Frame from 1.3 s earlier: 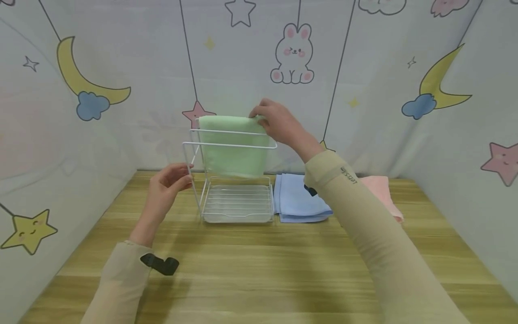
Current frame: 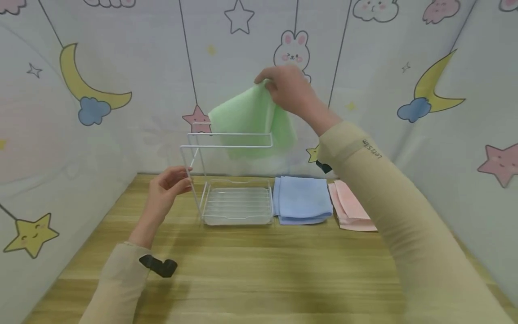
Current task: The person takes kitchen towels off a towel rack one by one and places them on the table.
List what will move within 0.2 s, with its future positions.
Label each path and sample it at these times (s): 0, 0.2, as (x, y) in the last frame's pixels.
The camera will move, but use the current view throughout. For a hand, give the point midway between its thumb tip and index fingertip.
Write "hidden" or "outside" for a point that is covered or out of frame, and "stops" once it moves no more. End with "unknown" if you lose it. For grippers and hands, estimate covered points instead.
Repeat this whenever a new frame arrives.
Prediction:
light green towel: (253, 123) (251, 105)
right hand: (259, 84) (263, 62)

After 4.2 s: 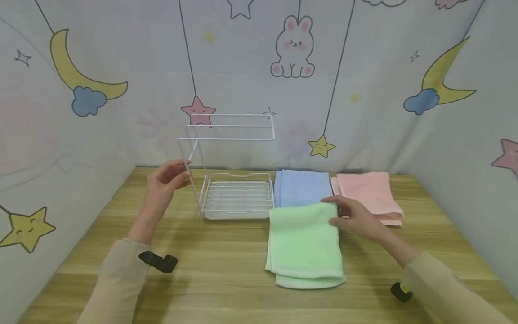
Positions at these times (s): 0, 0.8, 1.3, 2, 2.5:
light green towel: (305, 245) (319, 248) (313, 253) stops
right hand: (318, 210) (333, 216) (323, 221) stops

